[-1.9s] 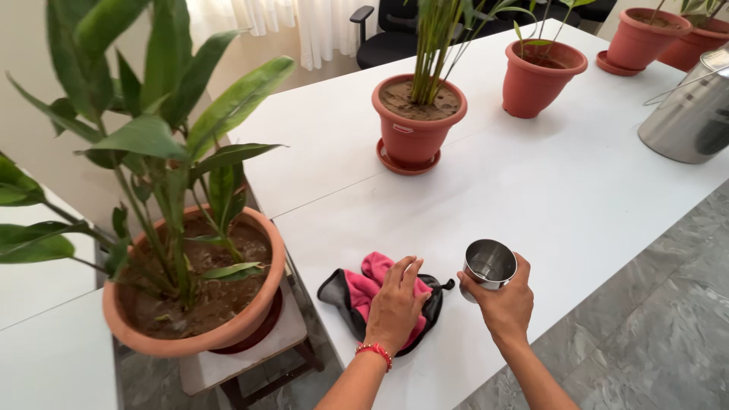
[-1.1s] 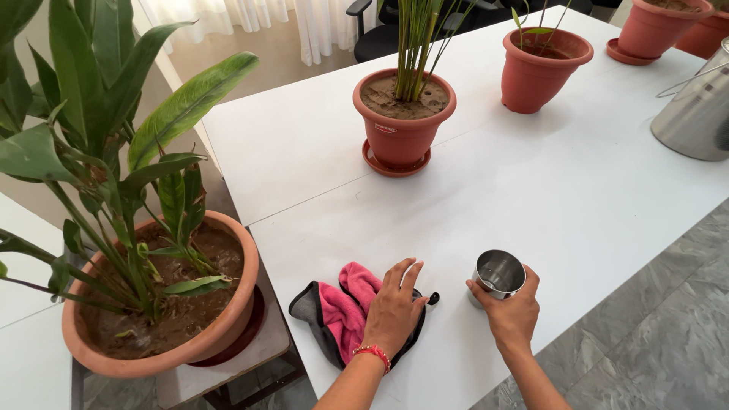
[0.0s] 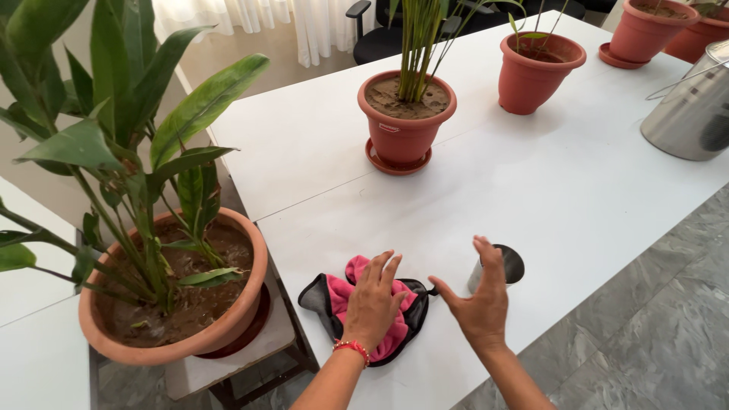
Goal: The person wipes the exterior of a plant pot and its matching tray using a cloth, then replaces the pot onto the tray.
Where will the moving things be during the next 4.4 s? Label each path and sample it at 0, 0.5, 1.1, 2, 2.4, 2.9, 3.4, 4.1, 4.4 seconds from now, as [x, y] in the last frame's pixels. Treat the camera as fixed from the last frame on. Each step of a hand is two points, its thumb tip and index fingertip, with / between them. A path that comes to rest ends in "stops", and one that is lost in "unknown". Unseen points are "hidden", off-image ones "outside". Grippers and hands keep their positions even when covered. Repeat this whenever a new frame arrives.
pink and black cloth: [351, 305] [351, 305] [323, 287] outside hidden hidden hidden hidden hidden
left hand: [406, 295]/[397, 257] [374, 301]/[358, 265] [358, 299]/[353, 266] [212, 349]/[207, 299] [113, 397]/[106, 333] outside outside outside unknown
right hand: [432, 278]/[477, 242] [365, 329]/[387, 267] [363, 322]/[365, 266] [224, 374]/[221, 293] outside/[124, 317] outside outside outside outside

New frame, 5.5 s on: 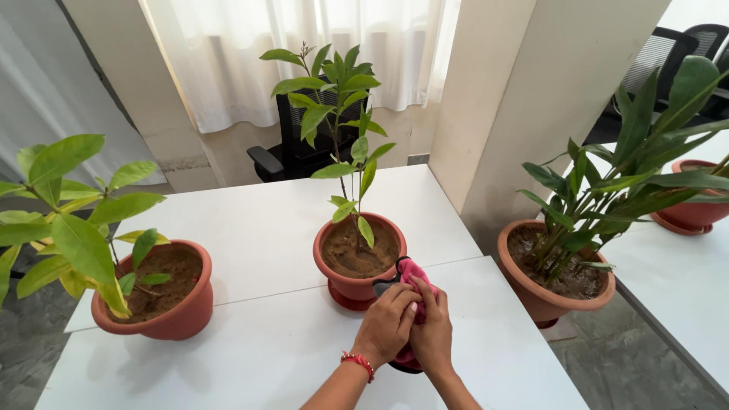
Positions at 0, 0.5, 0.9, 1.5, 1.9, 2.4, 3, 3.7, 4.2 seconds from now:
pink and black cloth: [413, 294] [408, 280] [396, 275] [348, 290] [378, 277] [397, 252] [395, 224] [393, 227] [392, 244]
left hand: [412, 304]/[419, 299] [365, 287]/[371, 283] [330, 277]/[332, 261] [342, 262]/[312, 238] [341, 261]/[313, 236] [344, 281]/[317, 226] stops
right hand: [408, 310]/[414, 276] [408, 280]/[416, 252] [395, 275]/[406, 249] [344, 282]/[366, 271] [384, 254]/[398, 250] [396, 234]/[403, 225] [381, 206]/[385, 198] [374, 210]/[383, 208] [383, 229]/[390, 224]

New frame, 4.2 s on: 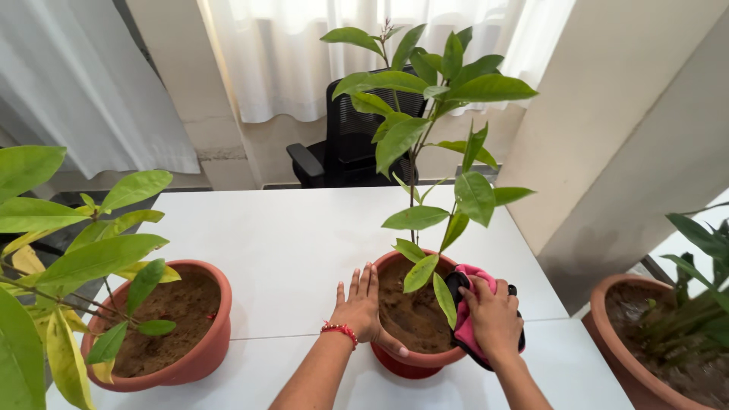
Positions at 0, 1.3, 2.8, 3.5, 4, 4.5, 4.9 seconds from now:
pink and black cloth: [473, 312] [379, 349] [368, 273] [379, 254] [360, 279] [365, 280] [374, 263]
left hand: [403, 363]/[370, 265] [384, 398]/[375, 342] [378, 277]/[371, 253] [398, 262]/[389, 241] [373, 265]/[363, 262] [376, 270]/[361, 259] [384, 260]/[371, 251]
right hand: [462, 290]/[470, 281] [390, 351]/[385, 339] [477, 299]/[485, 291] stops

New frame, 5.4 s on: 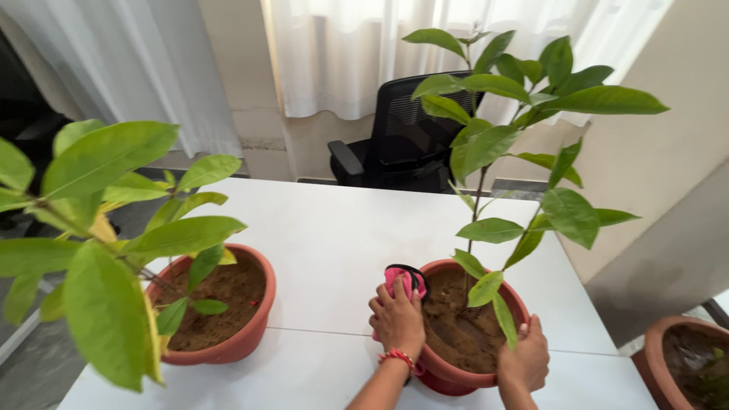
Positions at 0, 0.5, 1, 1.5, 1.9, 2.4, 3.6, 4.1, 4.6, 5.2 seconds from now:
pink and black cloth: [402, 292] [410, 323] [405, 305] [415, 336] [408, 314] [419, 283] [446, 268] [425, 272] [415, 287] [403, 308]
left hand: [417, 294]/[401, 278] [428, 330]/[400, 310] [421, 308]/[400, 289] [439, 342]/[406, 320] [427, 317]/[404, 297] [432, 281]/[422, 271] [484, 277]/[476, 250] [456, 255]/[460, 264] [424, 265]/[418, 269] [407, 294]/[396, 297]

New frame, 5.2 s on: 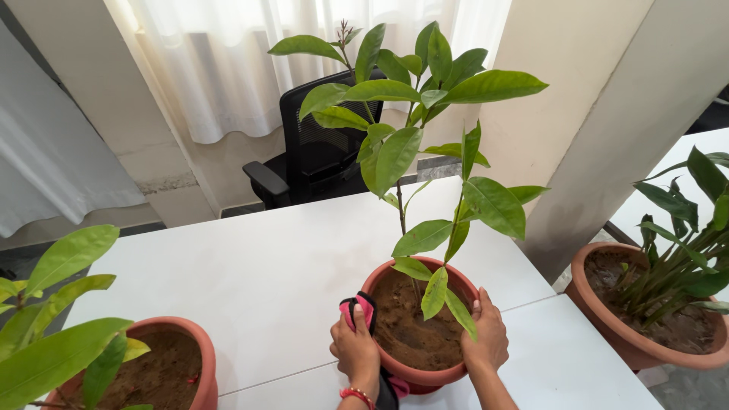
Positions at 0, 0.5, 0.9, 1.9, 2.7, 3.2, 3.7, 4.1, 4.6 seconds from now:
pink and black cloth: [359, 321] [372, 338] [368, 319] [380, 338] [499, 387] [488, 386] [462, 374] [477, 356] [483, 323]
left hand: [358, 307]/[349, 312] [378, 334]/[359, 334] [368, 293]/[360, 295] [389, 335]/[366, 336] [481, 369]/[496, 375] [381, 323]/[385, 323] [383, 292]/[365, 284] [394, 295]/[367, 284] [395, 302]/[374, 277]
right hand: [478, 301]/[483, 290] [484, 308]/[489, 296] [487, 309]/[492, 297] [489, 314]/[497, 305] [499, 380]/[494, 365] [539, 347]/[543, 350] [481, 329]/[508, 321] [487, 295]/[500, 283] [470, 265]/[471, 262]

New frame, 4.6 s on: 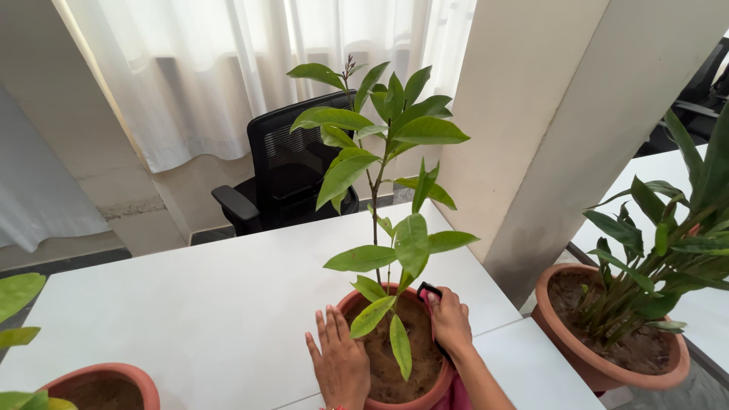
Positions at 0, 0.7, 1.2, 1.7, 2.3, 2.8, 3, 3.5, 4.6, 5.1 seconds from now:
pink and black cloth: [444, 353] [445, 335] [446, 338] [456, 369] [457, 363] [452, 351] [453, 369] [444, 384] outside outside
left hand: [354, 336]/[333, 310] [356, 333]/[333, 307] [355, 331]/[333, 307] [357, 306]/[345, 305] [350, 303]/[344, 308] [349, 302]/[344, 296] [349, 307]/[339, 295] [343, 322]/[328, 306] [402, 374]/[371, 332] [400, 385]/[377, 341]
right hand: [431, 293]/[433, 290] [441, 291]/[436, 302] [454, 312]/[449, 329] [414, 282]/[419, 287] [406, 283]/[405, 289] [460, 327]/[453, 340] [463, 359]/[457, 367] [463, 358]/[445, 361] [446, 399]/[438, 383] [457, 370]/[451, 365]

